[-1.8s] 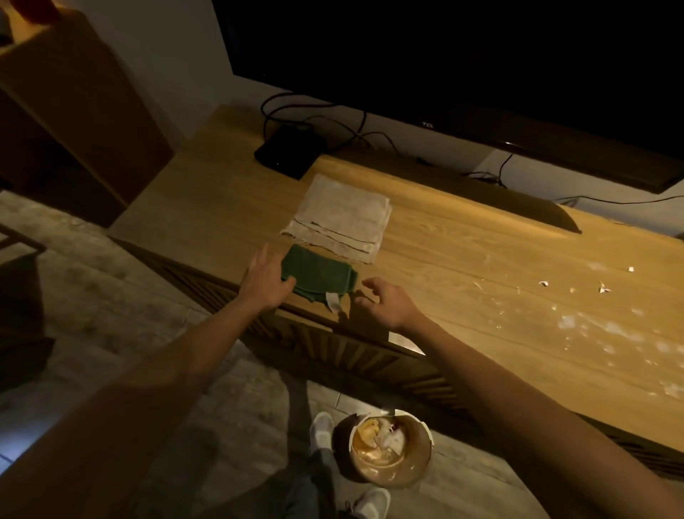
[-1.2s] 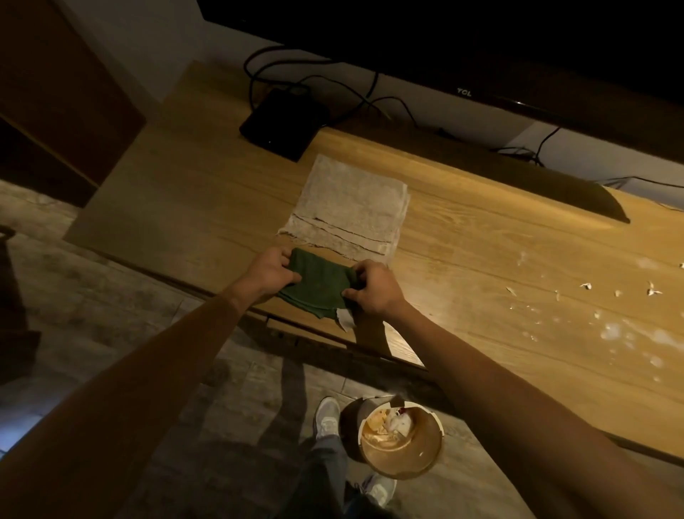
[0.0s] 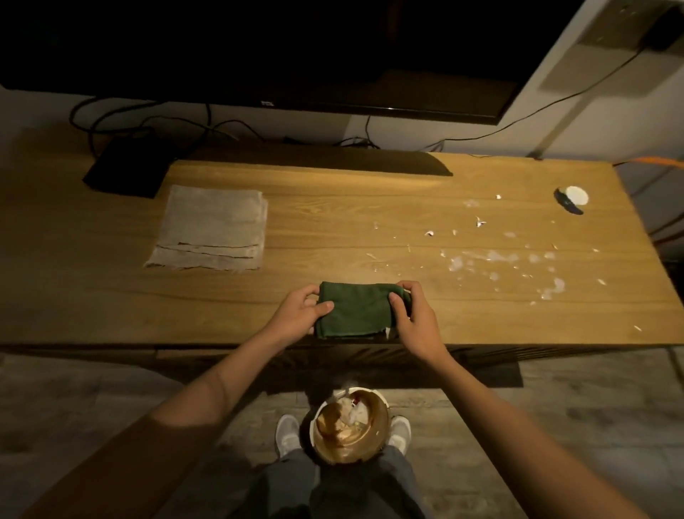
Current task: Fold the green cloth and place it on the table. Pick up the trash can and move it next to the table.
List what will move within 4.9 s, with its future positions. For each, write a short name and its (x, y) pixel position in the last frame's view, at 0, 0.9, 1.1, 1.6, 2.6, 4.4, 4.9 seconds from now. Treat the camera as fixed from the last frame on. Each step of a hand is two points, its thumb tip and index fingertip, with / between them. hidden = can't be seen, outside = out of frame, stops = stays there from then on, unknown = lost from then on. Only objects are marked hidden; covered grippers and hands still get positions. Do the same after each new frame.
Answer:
green cloth: (358, 309) (420, 325) stops
small beige trash can: (349, 425) (349, 425) (349, 425) (349, 425) (349, 425) (415, 446) (399, 433)
left hand: (331, 303)/(333, 298) (395, 320)/(388, 316) (395, 324)/(383, 317) (384, 393)/(355, 370) (345, 472)/(332, 477) (424, 507)/(419, 495) (407, 486)/(400, 477)
right hand: (395, 295)/(394, 289) (449, 311)/(454, 309) (455, 315)/(461, 309) (445, 390)/(448, 362) (388, 432)/(395, 416) (469, 451)/(462, 430) (466, 393)/(458, 380)

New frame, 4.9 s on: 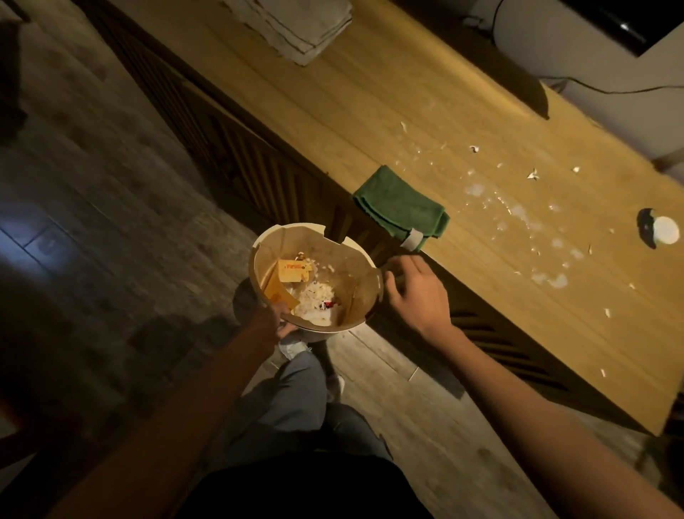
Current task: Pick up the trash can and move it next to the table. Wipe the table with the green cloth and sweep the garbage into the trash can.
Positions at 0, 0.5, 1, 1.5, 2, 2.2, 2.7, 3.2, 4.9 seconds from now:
green cloth: (401, 208) (397, 203) (395, 205) (396, 203) (404, 190) (432, 138) (462, 87) (463, 86) (430, 111)
small beige trash can: (315, 279) (325, 269) (340, 269) (343, 271) (342, 272) (344, 273) (336, 272) (330, 276) (336, 272)
left hand: (288, 307)/(289, 304) (293, 292)/(292, 295) (326, 300)/(320, 301) (329, 295)/(317, 303) (325, 296)/(310, 305) (330, 295)/(319, 304) (312, 297)/(314, 281) (315, 303)/(312, 317) (320, 299)/(320, 304)
right hand: (388, 272)/(390, 263) (376, 239)/(379, 184) (381, 226)/(379, 188) (394, 224)/(375, 200) (417, 200)/(394, 179) (444, 144)/(430, 119) (457, 99)/(458, 69) (466, 81)/(456, 71) (436, 125)/(420, 98)

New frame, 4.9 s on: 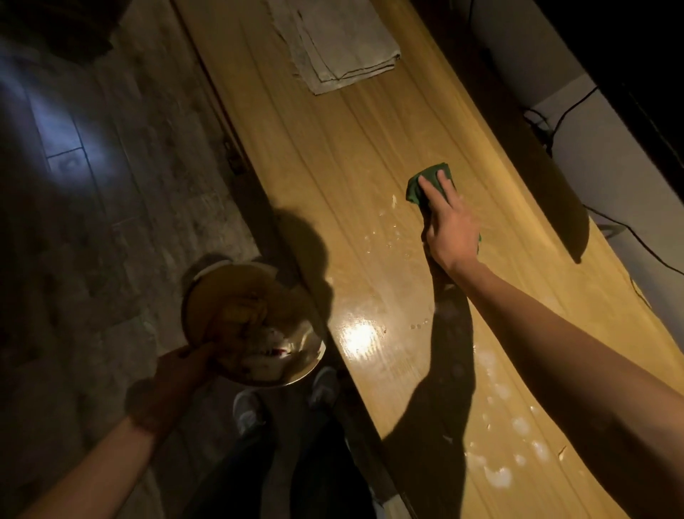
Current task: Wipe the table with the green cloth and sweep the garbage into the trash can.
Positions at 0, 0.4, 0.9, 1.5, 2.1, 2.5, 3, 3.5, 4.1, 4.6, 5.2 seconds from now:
green cloth: (436, 195) (363, 219) (239, 316) (257, 344) (428, 303) (585, 261) (573, 247) (485, 255) (348, 313) (258, 380) (318, 374)
small beige trash can: (253, 324) (252, 321) (247, 316) (247, 367) (276, 381) (276, 381) (269, 375) (276, 380) (280, 389) (283, 396) (288, 414)
left hand: (218, 348)/(215, 354) (213, 337)/(202, 336) (204, 331)/(203, 331) (202, 368)/(200, 377) (219, 390)/(216, 390) (219, 386)/(217, 390) (213, 388)/(210, 391) (228, 387)/(227, 393) (216, 384)/(217, 402) (223, 402)/(221, 394) (226, 422)/(223, 414)
right hand: (435, 214)/(427, 176) (367, 239)/(348, 203) (249, 340)/(231, 302) (262, 366)/(252, 326) (423, 342)/(433, 293) (581, 297)/(594, 249) (580, 261)/(585, 234) (486, 272)/(479, 237) (357, 336)/(334, 299) (282, 404)/(256, 366) (338, 400)/(325, 358)

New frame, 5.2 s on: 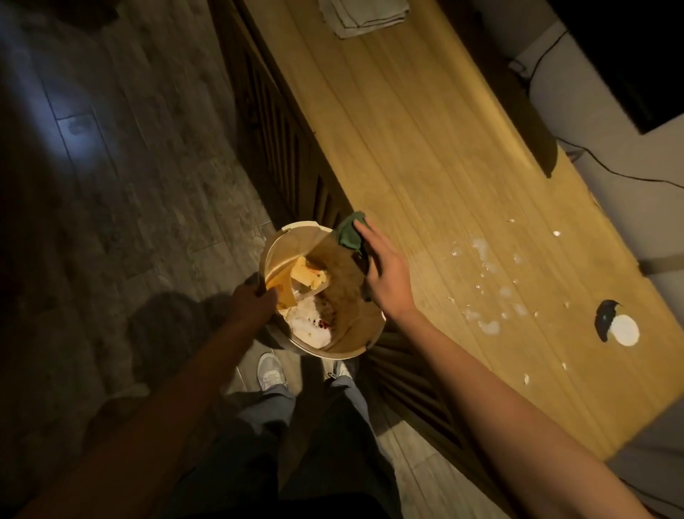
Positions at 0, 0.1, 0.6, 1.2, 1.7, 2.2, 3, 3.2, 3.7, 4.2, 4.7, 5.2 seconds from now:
green cloth: (354, 237) (380, 225) (557, 188) (577, 208) (521, 216) (428, 252) (372, 317) (468, 275) (584, 258) (568, 259) (464, 303) (365, 372)
small beige trash can: (322, 290) (325, 294) (332, 301) (327, 307) (328, 311) (337, 317) (348, 343) (354, 350) (362, 368) (366, 368) (370, 376) (370, 388)
left hand: (274, 291)/(268, 293) (278, 292)/(271, 294) (292, 307)/(289, 313) (285, 313)/(291, 319) (291, 313)/(287, 311) (297, 316)/(288, 330) (304, 344)/(298, 349) (310, 353)/(302, 360) (318, 384)/(321, 394) (322, 382)/(329, 383) (322, 386)/(325, 395) (323, 396)/(319, 398)
right hand: (369, 257)/(359, 223) (394, 246)/(386, 212) (569, 201)/(570, 173) (583, 215)/(592, 197) (522, 221)/(526, 199) (428, 261)/(428, 235) (389, 325)/(382, 299) (484, 289)/(484, 263) (600, 287)/(603, 246) (570, 272)/(572, 248) (465, 313)/(460, 288) (382, 384)/(363, 355)

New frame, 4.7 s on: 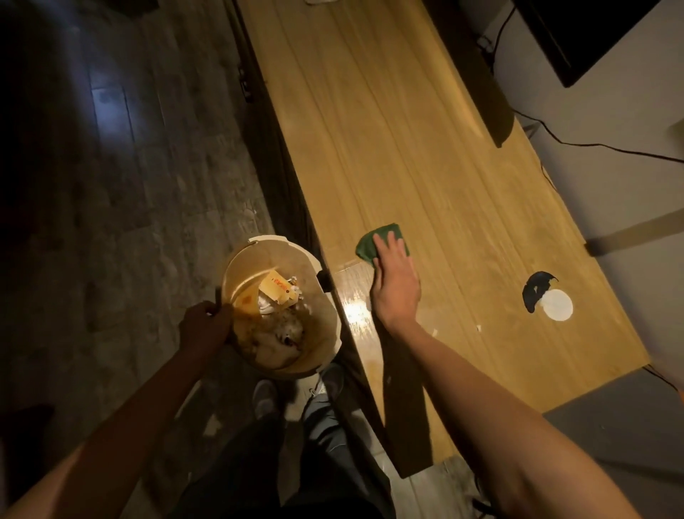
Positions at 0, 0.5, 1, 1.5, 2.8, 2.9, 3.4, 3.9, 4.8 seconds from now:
green cloth: (382, 248) (273, 299) (295, 288) (448, 286) (542, 289) (532, 296) (381, 339) (282, 389) (535, 352)
small beige trash can: (280, 307) (279, 320) (272, 344) (289, 354) (296, 359) (295, 359) (293, 363) (296, 385) (314, 422)
left hand: (228, 305)/(229, 313) (228, 316)/(228, 319) (222, 332)/(211, 350) (239, 339)/(234, 356) (248, 368)/(246, 380) (244, 367)/(245, 375) (243, 361)/(243, 382) (245, 383)/(235, 406) (259, 430)/(258, 453)
right hand: (380, 258)/(380, 234) (288, 315)/(272, 283) (293, 309)/(297, 275) (451, 311)/(458, 275) (540, 298)/(542, 273) (524, 304)/(529, 278) (372, 346)/(370, 317) (294, 408)/(288, 373) (547, 367)/(551, 339)

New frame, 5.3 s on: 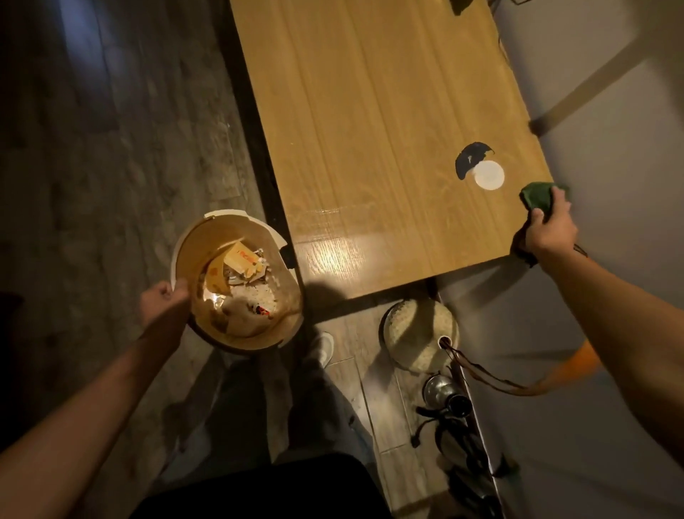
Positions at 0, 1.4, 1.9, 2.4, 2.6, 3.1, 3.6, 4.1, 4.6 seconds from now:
green cloth: (541, 204) (219, 263) (179, 247) (130, 158) (138, 113) (152, 24) outside (196, 27) (220, 65)
small beige trash can: (237, 280) (223, 266) (160, 268) (113, 208) (118, 168) (129, 89) (122, 37) (169, 54) (199, 83)
left hand: (184, 285)/(181, 299) (165, 268)/(157, 282) (108, 265)/(100, 280) (50, 212)/(47, 227) (56, 172)/(56, 185) (65, 85)/(73, 95) (72, 39)/(79, 41) (134, 52)/(140, 55) (173, 81)/(176, 83)
right hand: (539, 211)/(556, 191) (231, 273)/(230, 246) (190, 261)/(191, 233) (140, 171)/(143, 140) (150, 124)/(154, 96) (161, 30)/(165, 11) outside (197, 28)/(206, 23) (222, 65)/(228, 59)

